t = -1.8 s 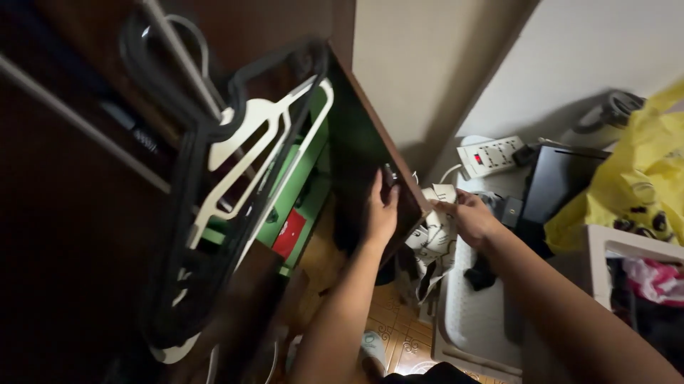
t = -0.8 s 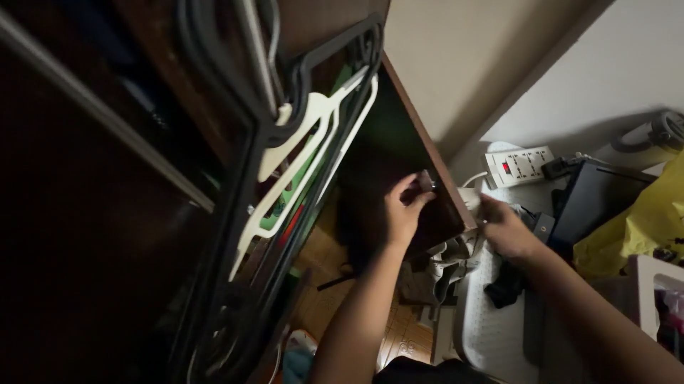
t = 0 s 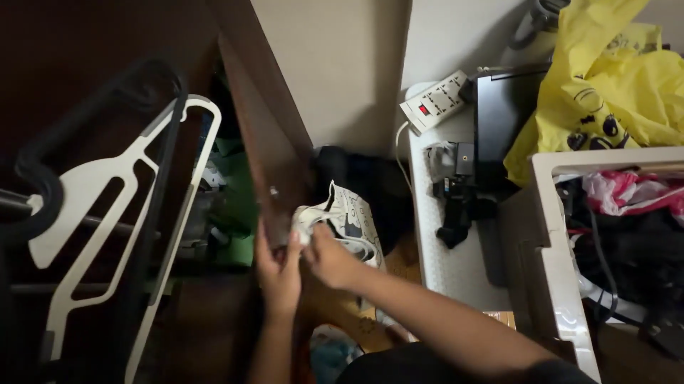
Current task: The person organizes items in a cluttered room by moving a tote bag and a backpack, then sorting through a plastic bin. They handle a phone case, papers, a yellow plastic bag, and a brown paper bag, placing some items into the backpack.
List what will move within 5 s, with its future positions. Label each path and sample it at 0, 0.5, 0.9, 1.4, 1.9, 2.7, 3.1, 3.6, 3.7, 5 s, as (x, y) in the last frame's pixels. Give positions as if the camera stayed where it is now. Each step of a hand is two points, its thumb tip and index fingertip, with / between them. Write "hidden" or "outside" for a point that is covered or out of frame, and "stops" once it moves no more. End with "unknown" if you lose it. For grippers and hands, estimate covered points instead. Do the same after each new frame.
dark brown cabinet door: (267, 144) (256, 160) (260, 157) (264, 155) (264, 146) stops
cat-print tote bag: (347, 226) (309, 253) (320, 240) (309, 238) (307, 255) stops
ring light with black cables: (625, 283) (625, 283) (625, 283) (625, 283) (625, 283) (625, 283) (625, 283) (625, 283) (625, 283) outside
left hand: (295, 234)/(271, 211) (263, 260)/(232, 238) (258, 269)/(241, 239) (264, 267)/(236, 240) (205, 338)/(218, 295) outside outside outside outside outside
right hand: (306, 251)/(309, 236) (279, 260)/(272, 250) (270, 267)/(270, 258) (269, 264)/(280, 252) (363, 223)/(334, 215) outside outside outside outside outside

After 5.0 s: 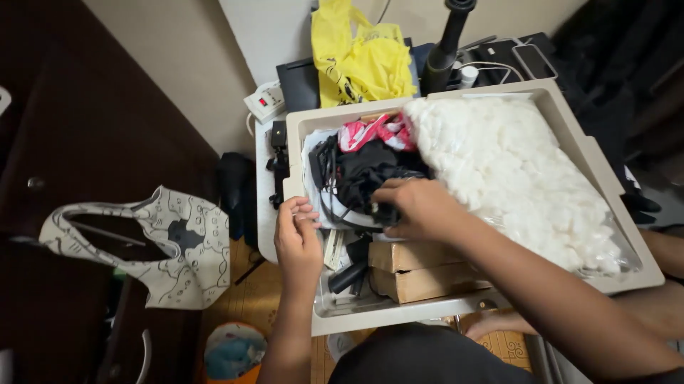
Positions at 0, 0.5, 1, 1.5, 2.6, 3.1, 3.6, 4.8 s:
ring light with black cables: (369, 208) (398, 180) (411, 137) (404, 139) (409, 144) (405, 167) (416, 187) (416, 187)
clear phone case with percent sign: hidden hidden hidden hidden (409, 208) (371, 221) (372, 237) (506, 148)
left hand: (302, 214)/(308, 199) (369, 200)/(345, 203) (393, 144)/(384, 156) (410, 183)/(407, 190) (385, 229)/(380, 217) (333, 195)/(342, 187) (331, 201)/(342, 199) (299, 170)/(311, 173)
right hand: (390, 237)/(374, 198) (459, 151)/(448, 121) (473, 135)/(459, 109) (439, 141)/(428, 124) (435, 147)/(426, 129) (418, 195)/(399, 181) (440, 252)/(396, 210) (506, 179)/(470, 161)

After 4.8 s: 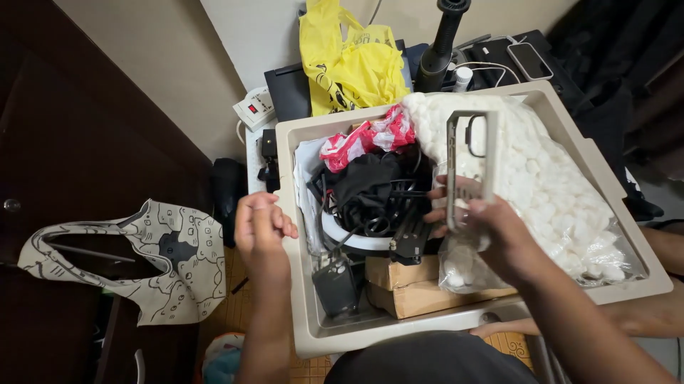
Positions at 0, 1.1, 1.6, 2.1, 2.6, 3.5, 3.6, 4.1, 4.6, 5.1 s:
ring light with black cables: (374, 222) (374, 222) (374, 222) (353, 223) (362, 213) (416, 209) (417, 212) (393, 227) (379, 244) (379, 244)
clear phone case with percent sign: (470, 171) (476, 207) (473, 229) (499, 191) (513, 151) (556, 117) (552, 118) (513, 155) (492, 221) (503, 229)
black phone case: (336, 288) (348, 287) (310, 252) (306, 258) (336, 291) (372, 331) stops
yellowed clear phone case: hidden hidden hidden hidden hidden hidden hidden (340, 261) (397, 237) (434, 240)
left hand: (260, 199)/(276, 201) (325, 286)/(343, 270) (292, 265)/(287, 243) (271, 280)/(275, 265) (347, 315)/(361, 311) (358, 270)/(354, 258) (356, 272)/(355, 266) (292, 273)/(313, 268) (361, 277)/(347, 233) (392, 274)/(386, 249)
right hand: (469, 204)/(438, 183) (507, 220)/(436, 204) (484, 256)/(438, 219) (487, 215)/(460, 173) (500, 182)/(482, 127) (533, 145)/(510, 92) (531, 145)/(506, 93) (505, 175)/(465, 137) (480, 253)/(454, 197) (475, 252)/(468, 198)

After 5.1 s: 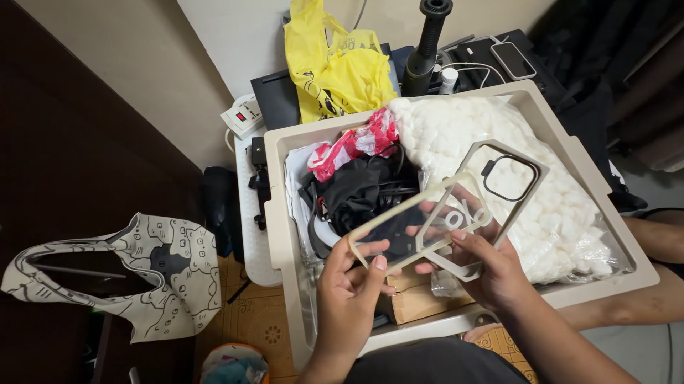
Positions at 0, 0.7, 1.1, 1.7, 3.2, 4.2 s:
clear phone case with percent sign: (483, 210) (499, 201) (490, 212) (426, 241) (370, 246) (406, 155)
black phone case: (369, 322) (372, 324) (369, 313) (359, 278) (366, 251) (366, 186)
yellowed clear phone case: (419, 224) (495, 211) (484, 218) (418, 244) (367, 249) (409, 160)
left hand: (380, 259)/(374, 236) (363, 320)/(363, 305) (351, 304)/(351, 303) (310, 237)/(322, 224) (356, 242)/(361, 223) (409, 155)/(389, 135)
right hand: (457, 232)/(450, 184) (478, 240)/(458, 178) (466, 251)/(453, 191) (408, 299)/(408, 231) (420, 292)/(433, 231) unknown

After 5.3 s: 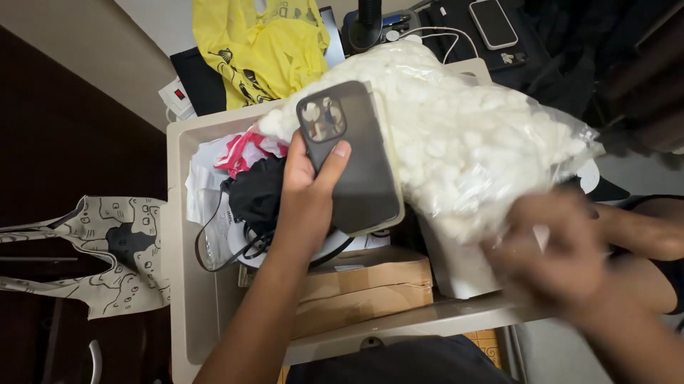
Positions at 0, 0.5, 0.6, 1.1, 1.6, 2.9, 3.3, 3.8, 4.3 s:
clear phone case with percent sign: (355, 157) (374, 154) (344, 163) (219, 290) (231, 331) outside stops
black phone case: (348, 158) (364, 156) (335, 167) (202, 309) (219, 344) outside stops
yellowed clear phone case: (355, 162) (375, 157) (345, 166) (214, 297) (232, 334) hidden hidden hidden hidden
clear bag of cotton balls: (460, 139) (464, 156) (455, 152) (433, 145) (432, 142) (312, 231) stops
folded stack of printed forms: hidden hidden hidden hidden hidden (210, 252) (228, 230) (218, 240) (241, 246)
left hand: (345, 146)/(339, 122) (364, 141)/(360, 104) (337, 156)/(327, 115) (204, 325)/(177, 282) (207, 344)/(232, 312) (194, 361)/(237, 272) (115, 297)/(168, 263) (104, 302)/(160, 266) (135, 301)/(190, 268)
right hand: (490, 244)/(484, 229) (413, 254)/(398, 245) (417, 231)/(402, 223) (432, 204)/(418, 195) (454, 214)/(437, 202) (266, 373)/(276, 367) (349, 265)/(358, 274) (323, 289)/(337, 252) (317, 298)/(318, 231)

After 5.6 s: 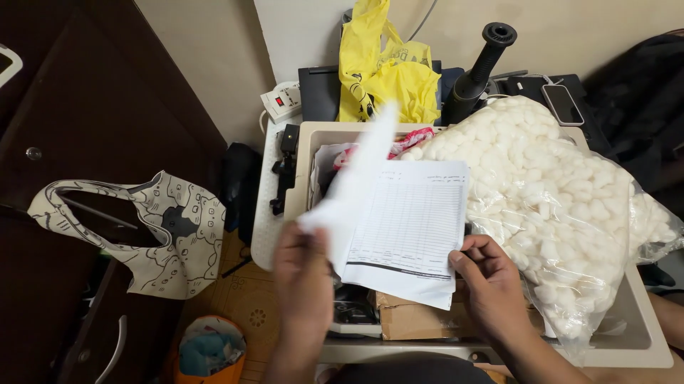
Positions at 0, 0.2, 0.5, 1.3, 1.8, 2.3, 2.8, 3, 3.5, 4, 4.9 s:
folded stack of printed forms: (395, 224) (384, 222) (383, 224) (387, 229) (387, 228) (393, 233) (535, 278) (525, 269) (521, 270) (522, 271) (468, 241)
creased white paper sheet: hidden hidden hidden (330, 209) (334, 210) (340, 210) (393, 154) (346, 150) (336, 142) (337, 143) (462, 230)
left hand: (325, 232)/(327, 236) (273, 231)/(283, 229) (287, 240)/(293, 235) (298, 245)/(304, 226) (308, 245)/(308, 230) (294, 253)/(294, 231) (250, 229)/(268, 211) (208, 229)/(238, 206) (187, 225)/(210, 205) (182, 230)/(206, 203) (453, 380)/(433, 360)
right hand: (454, 255)/(455, 250) (456, 258)/(458, 254) (452, 261)/(454, 256) (456, 261)/(458, 247) (452, 264)/(449, 224) (448, 255)/(457, 228) (477, 250)/(464, 216) (494, 249)/(477, 219) (492, 259)/(475, 244) (528, 272)/(502, 259) (531, 232)/(491, 227)

